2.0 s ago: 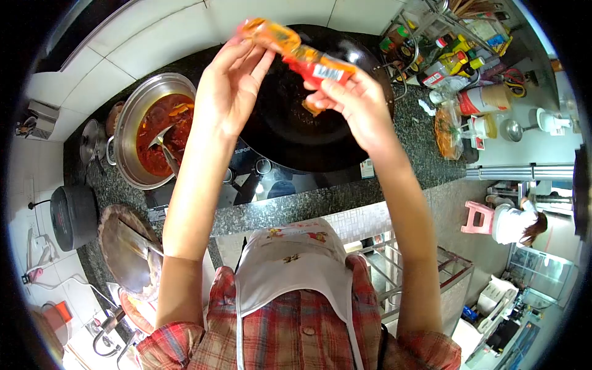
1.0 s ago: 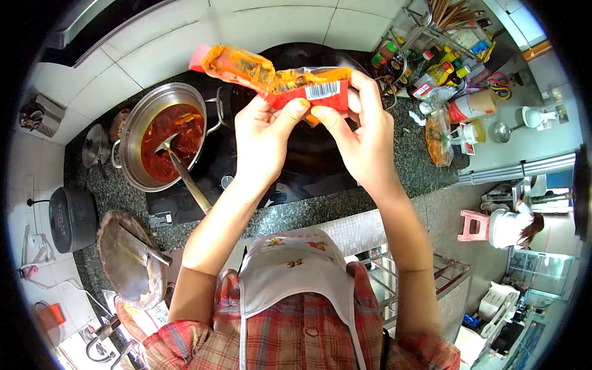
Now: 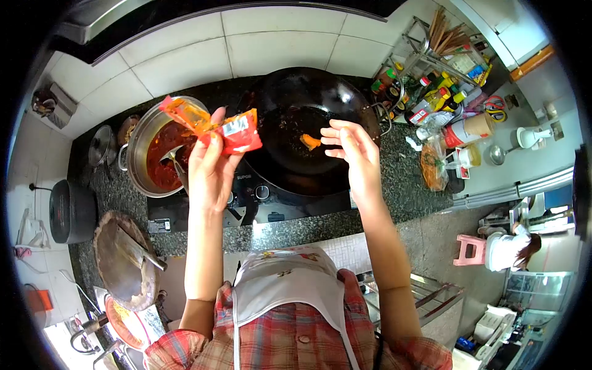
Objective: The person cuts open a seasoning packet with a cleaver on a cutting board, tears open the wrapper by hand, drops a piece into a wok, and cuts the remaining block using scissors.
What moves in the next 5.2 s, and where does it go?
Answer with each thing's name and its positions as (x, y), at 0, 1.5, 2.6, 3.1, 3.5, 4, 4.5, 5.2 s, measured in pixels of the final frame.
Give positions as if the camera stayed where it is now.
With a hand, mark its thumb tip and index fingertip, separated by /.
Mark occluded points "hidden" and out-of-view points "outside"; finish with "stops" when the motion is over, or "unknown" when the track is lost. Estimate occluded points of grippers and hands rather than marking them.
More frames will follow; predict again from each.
red and orange seasoning packet: (227, 129) (415, 144) (425, 119) (417, 135) (425, 156) (426, 157) stops
scissors with yellow and red handles: (492, 109) (504, 107) (491, 162) (451, 184) (451, 182) (449, 178) stops
left hand: (212, 133)/(220, 113) (417, 147)/(408, 137) (422, 113)/(421, 108) (412, 118)/(411, 116) (423, 139)/(420, 137) (425, 140)/(422, 137) (431, 140)/(426, 135) (434, 139)/(425, 133)
right hand: (343, 129)/(332, 124) (492, 105)/(486, 95) (490, 159)/(487, 149) (437, 208)/(442, 168) (439, 210)/(440, 164) (445, 199)/(433, 162) (435, 198)/(430, 176) (434, 189)/(433, 179)

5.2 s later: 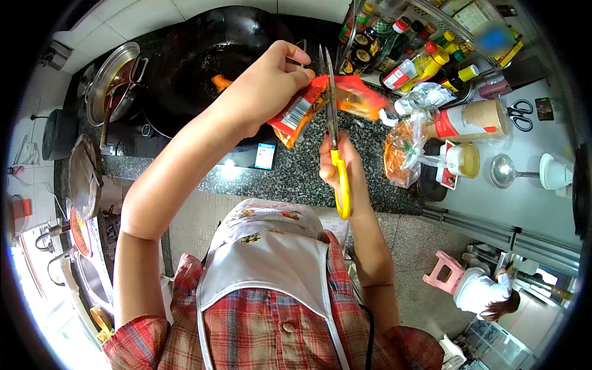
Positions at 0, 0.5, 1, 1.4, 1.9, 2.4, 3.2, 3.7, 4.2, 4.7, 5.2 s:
red and orange seasoning packet: (303, 108) (315, 129) (314, 134) (315, 146) (307, 158) (304, 164) (305, 152) (310, 163) (301, 166) (304, 171) (300, 171)
scissors with yellow and red handles: (335, 148) (342, 156) (345, 166) (353, 166) (353, 182) (359, 186) (359, 176) (361, 181) (353, 184) (362, 193) (357, 188)
left hand: (310, 75)/(306, 67) (325, 97)/(322, 85) (328, 106)/(329, 90) (332, 118)/(334, 98) (336, 142)/(357, 121) (336, 151)/(352, 126) (337, 141)/(378, 127) (325, 139)/(342, 151) (322, 137)/(333, 151) (323, 143)/(334, 153) (317, 138)/(338, 148)
right hand: (307, 167)/(323, 152) (316, 173)/(324, 148) (323, 184)/(329, 162) (324, 189)/(348, 143) (362, 216)/(343, 210) (354, 235)/(335, 172) (356, 220)/(348, 199) (376, 215)/(329, 195) (374, 221)/(332, 202) (384, 245)/(330, 208) (381, 229)/(325, 204)

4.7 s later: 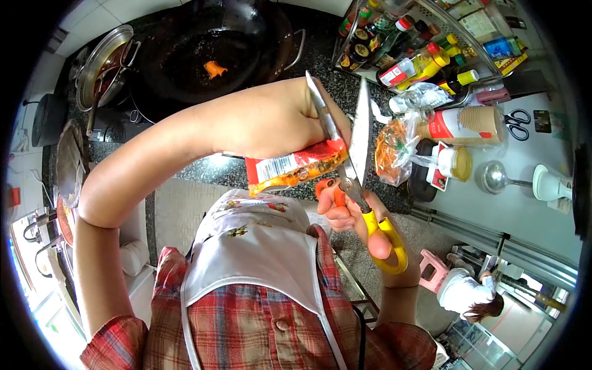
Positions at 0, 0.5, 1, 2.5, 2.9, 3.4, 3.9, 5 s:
red and orange seasoning packet: (296, 166) (291, 166) (284, 166) (292, 173) (276, 187) (184, 155) (69, 242) (165, 338)
scissors with yellow and red handles: (356, 192) (351, 187) (346, 185) (337, 190) (330, 200) (320, 155) (54, 179) (163, 350)
empty strip of red wrapper: hidden hidden hidden hidden hidden (219, 133) (63, 214) (175, 354)
left hand: (318, 138)/(329, 149) (312, 132)/(333, 143) (288, 129)/(298, 137) (296, 137)/(314, 144) (281, 170)/(297, 173) (197, 120)/(206, 124) (60, 224)/(68, 213) (169, 340)/(166, 340)
right hand: (377, 249)/(321, 206) (377, 234)/(315, 202) (378, 238)/(315, 205) (337, 212)/(287, 203) (359, 249)/(325, 222) (296, 194)/(295, 169) (64, 207)/(59, 192) (169, 351)/(167, 349)

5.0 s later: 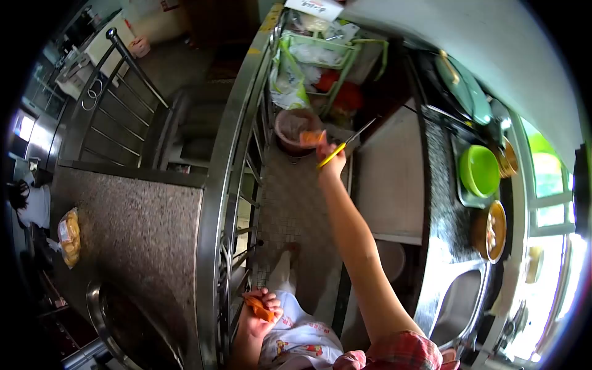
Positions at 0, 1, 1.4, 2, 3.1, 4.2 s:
red and orange seasoning packet: (260, 308) outside hidden hidden hidden hidden
scissors with yellow and red handles: (342, 146) outside hidden hidden hidden hidden
left hand: (258, 291)/(262, 295) outside unknown
right hand: (326, 146)/(331, 148) outside unknown

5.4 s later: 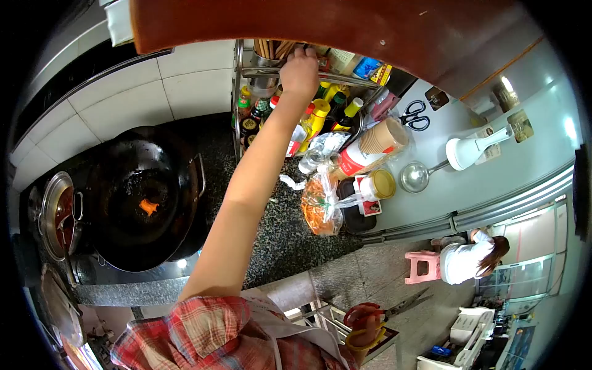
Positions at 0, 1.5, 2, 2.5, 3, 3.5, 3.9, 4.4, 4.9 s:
red and orange seasoning packet: hidden (292, 163) (290, 193) (297, 217) (287, 218) (285, 217) (218, 209) (105, 281) (51, 315)
scissors with yellow and red handles: (379, 319) (333, 270) (353, 238) (350, 249) (337, 256) (336, 253) (288, 247) (272, 247) (76, 320)
left hand: (309, 68)/(307, 58) (275, 162)/(275, 162) (279, 180)/(281, 169) (294, 198)/(297, 193) (287, 198)/(288, 196) (278, 241)/(292, 196) (181, 209)/(219, 200) (85, 289)/(96, 265) unknown
right hand: (376, 317)/(365, 308) (320, 269)/(320, 270) (325, 238)/(330, 231) (300, 245)/(320, 222) (290, 240)/(308, 230) (290, 233)/(300, 222) (278, 253)/(290, 250) (275, 251)/(286, 242) (63, 282)/(55, 258)

